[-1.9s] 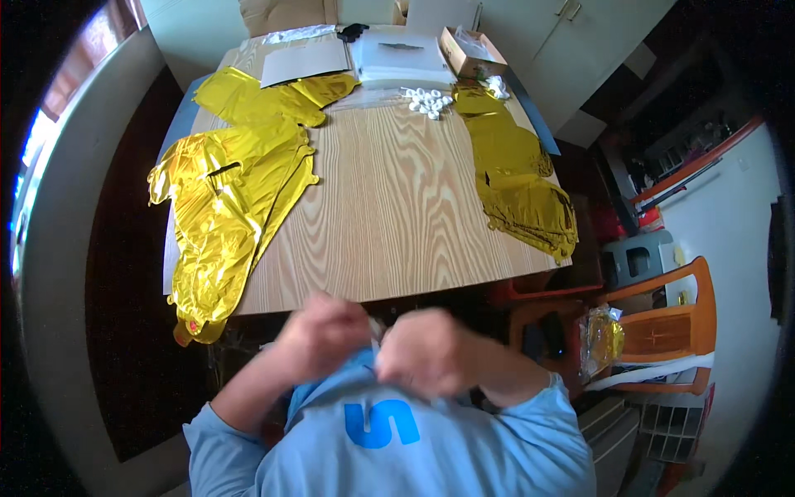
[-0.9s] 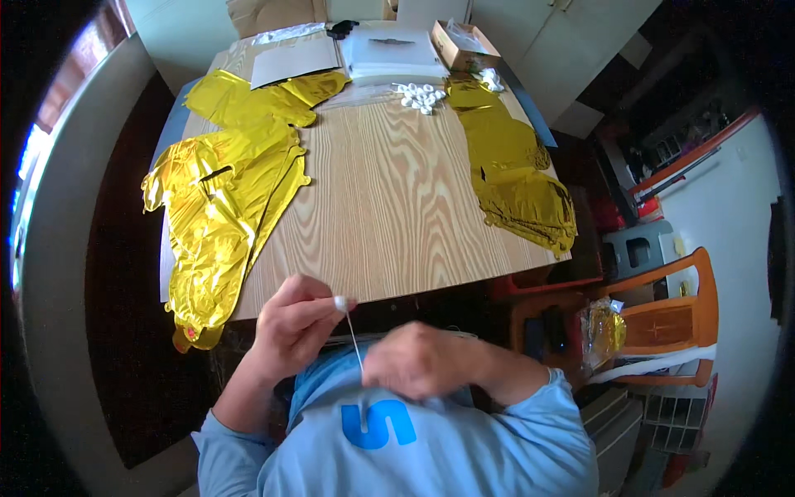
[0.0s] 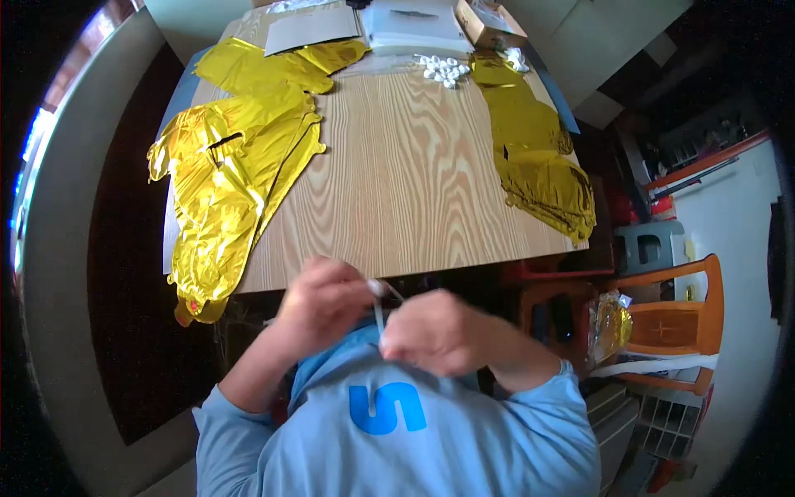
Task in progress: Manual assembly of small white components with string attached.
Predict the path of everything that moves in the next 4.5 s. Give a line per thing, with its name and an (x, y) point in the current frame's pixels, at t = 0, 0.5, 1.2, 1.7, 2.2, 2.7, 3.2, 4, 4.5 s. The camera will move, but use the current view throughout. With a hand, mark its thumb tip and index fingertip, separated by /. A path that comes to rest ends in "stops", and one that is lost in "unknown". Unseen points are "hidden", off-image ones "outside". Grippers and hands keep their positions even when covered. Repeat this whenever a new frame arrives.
white ribbon: (375, 288) (360, 281) (391, 315) (367, 272) (374, 288) (375, 281) (387, 289) (412, 315) (459, 111)
left hand: (367, 317)/(378, 306) (362, 318)/(373, 307) (377, 317)/(384, 317) (365, 284)/(379, 276) (372, 301)/(384, 299) (368, 294)/(381, 290) (385, 307)/(393, 300) (400, 303)/(409, 315) (331, 235)/(355, 232)
right hand: (389, 341)/(396, 339) (383, 325)/(390, 325) (390, 293)/(396, 294) (372, 306)/(389, 300) (387, 312)/(387, 314) (395, 291)/(397, 276) (396, 296)/(410, 288) (426, 316)/(426, 306) (457, 112)/(460, 113)

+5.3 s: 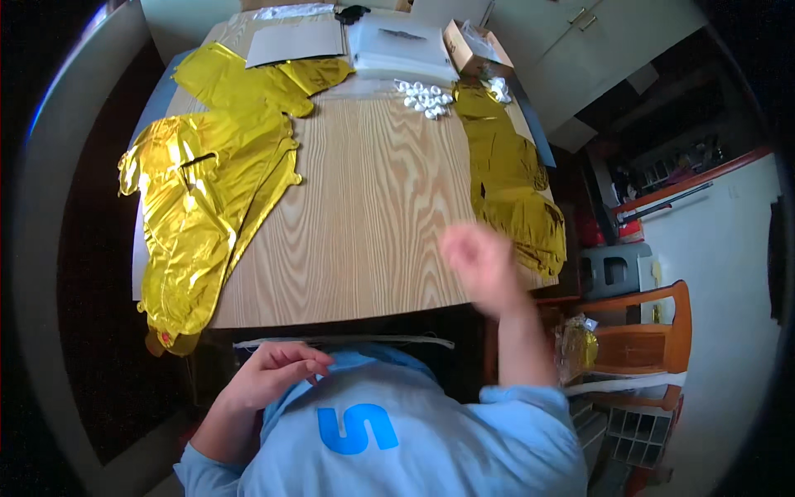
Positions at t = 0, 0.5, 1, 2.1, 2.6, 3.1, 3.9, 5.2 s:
white ribbon: hidden hidden hidden (356, 369) (324, 353) (366, 375) (359, 367) (333, 346)
left hand: (314, 363)/(326, 357) (311, 341)/(308, 337) (314, 341)/(310, 338) (348, 364)/(352, 357) (315, 335)/(321, 332) (349, 395)/(354, 393) (344, 368)/(358, 363) (328, 369)/(339, 360)
right hand: (445, 242)/(444, 233) (361, 344)/(362, 339) (349, 340)/(350, 336) (357, 349)/(324, 338) (345, 398)/(350, 393) (361, 360)/(371, 359) (364, 392)/(369, 385) (354, 400)/(360, 396)

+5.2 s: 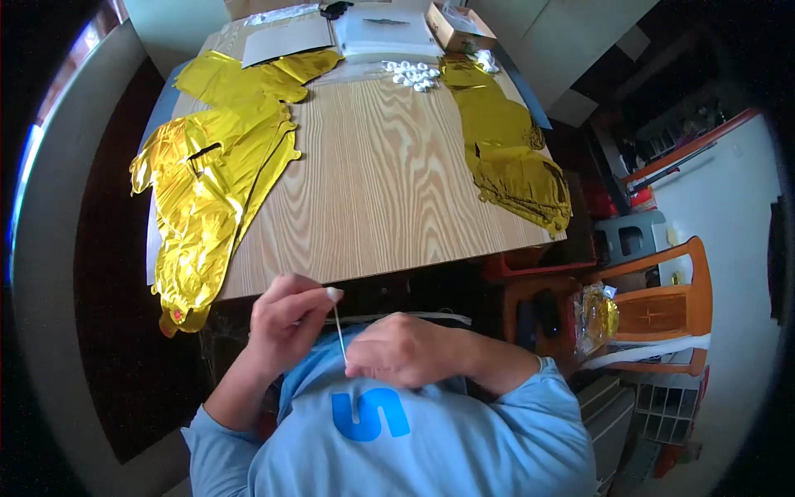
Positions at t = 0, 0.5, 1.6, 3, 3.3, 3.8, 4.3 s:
white ribbon: (333, 296) (334, 297) (367, 316) (363, 311) (345, 275) (344, 287) (362, 320)
left hand: (332, 325)/(341, 311) (341, 326)/(345, 316) (346, 322)/(355, 313) (348, 311)/(357, 306) (343, 291)/(350, 285) (339, 294)/(349, 293) (349, 312)/(361, 320)
right hand: (355, 348)/(362, 345) (360, 333)/(367, 329) (359, 308)/(367, 309) (354, 300)/(358, 296) (350, 290)/(366, 284) (373, 320)/(377, 317) (373, 323)/(369, 311)

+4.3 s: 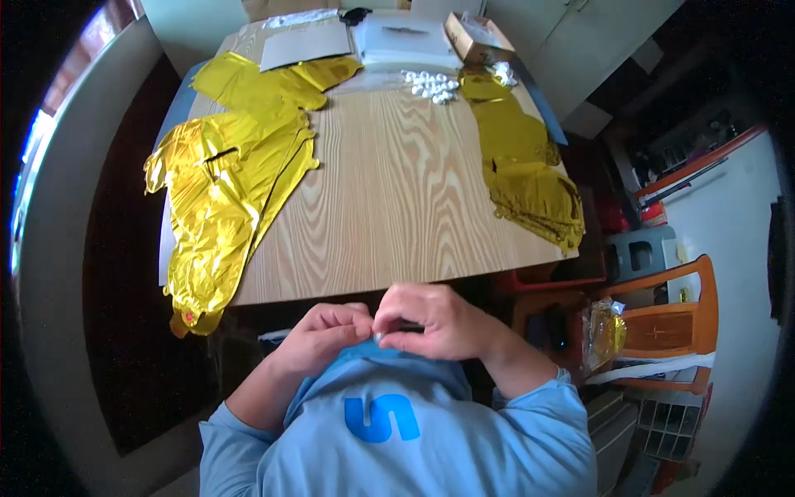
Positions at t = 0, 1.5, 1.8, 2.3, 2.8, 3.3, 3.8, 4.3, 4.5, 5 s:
white ribbon: hidden hidden hidden hidden (354, 337) (357, 351) (372, 346) (351, 318) (356, 335) (373, 349)
left hand: (364, 327)/(375, 335) (338, 330)/(335, 318) (334, 329)/(334, 326) (359, 337)/(359, 327) (340, 351)/(344, 350) (350, 364)/(359, 357) (356, 353)/(367, 347) (346, 335)/(352, 322) (354, 354)/(363, 342) (352, 349)/(363, 340)
right hand: (387, 339)/(384, 327) (377, 328)/(378, 319) (378, 319)/(377, 316) (370, 323)/(368, 318) (363, 340)/(364, 337) (373, 335)/(379, 335) (377, 363)/(380, 360) (372, 369)/(373, 371) (372, 341)/(375, 339) (374, 332)/(380, 328)

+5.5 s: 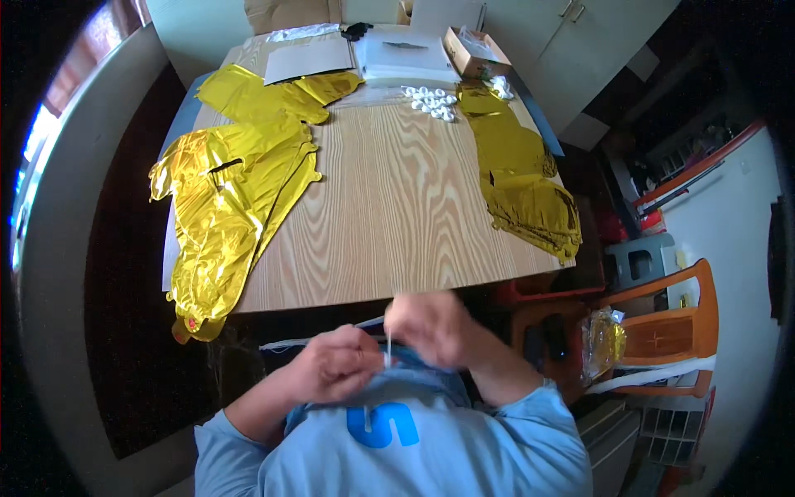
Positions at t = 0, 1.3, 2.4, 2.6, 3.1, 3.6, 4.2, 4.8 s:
white ribbon: (388, 358) (365, 318) (364, 318) (354, 312) (375, 320) (374, 312) (381, 323) (419, 233)
left hand: (362, 359)/(376, 352) (360, 335)/(369, 328) (362, 338)/(370, 335) (359, 330)/(367, 324) (365, 325)/(378, 320) (362, 326)/(377, 309) (381, 330)/(376, 330) (337, 288)/(360, 281)
right hand: (383, 349)/(389, 346) (379, 375)/(381, 369) (375, 358)/(381, 355) (374, 345)/(379, 340) (374, 312)/(383, 309) (379, 331)/(399, 330) (399, 327)/(400, 309) (424, 231)/(425, 227)

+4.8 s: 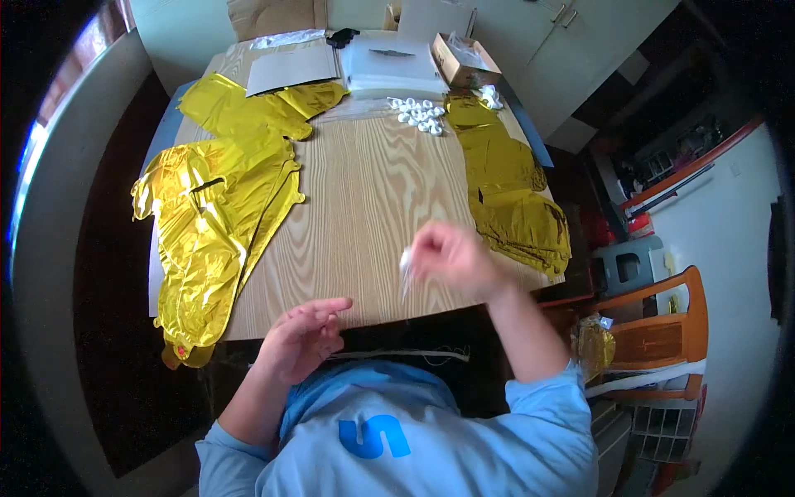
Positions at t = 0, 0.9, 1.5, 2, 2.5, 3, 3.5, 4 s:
white ribbon: hidden hidden hidden hidden (347, 347) (354, 351) (334, 384) (362, 381)
left hand: (324, 319)/(347, 310) (311, 358)/(317, 349) (330, 360)/(329, 352) (331, 356)/(330, 354) (337, 357)/(334, 353) (348, 361)/(348, 358) (333, 393)/(330, 393) (345, 401)/(353, 398)
right hand: (411, 259)/(412, 255) (415, 331)/(416, 327) (366, 356)/(365, 350) (367, 343)/(366, 339) (361, 338)/(361, 334) (359, 345)/(353, 337) (345, 384)/(342, 377) (359, 370)/(364, 367)

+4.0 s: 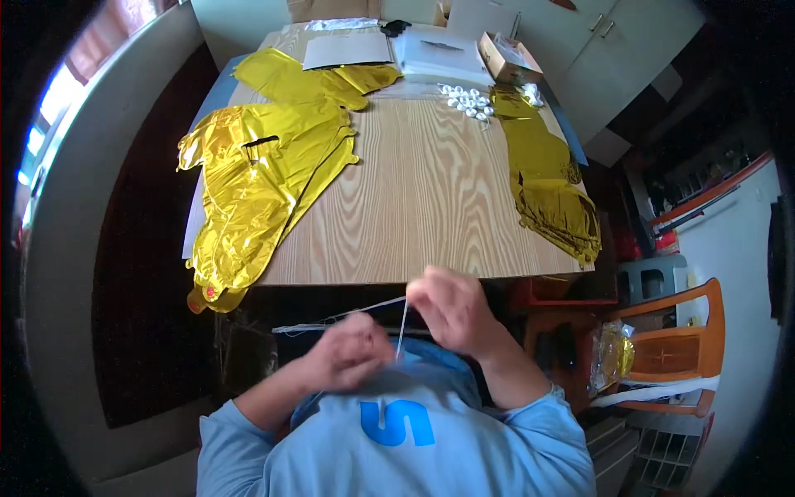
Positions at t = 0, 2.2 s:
left hand: (379, 354)/(388, 349) (383, 323)/(399, 315)

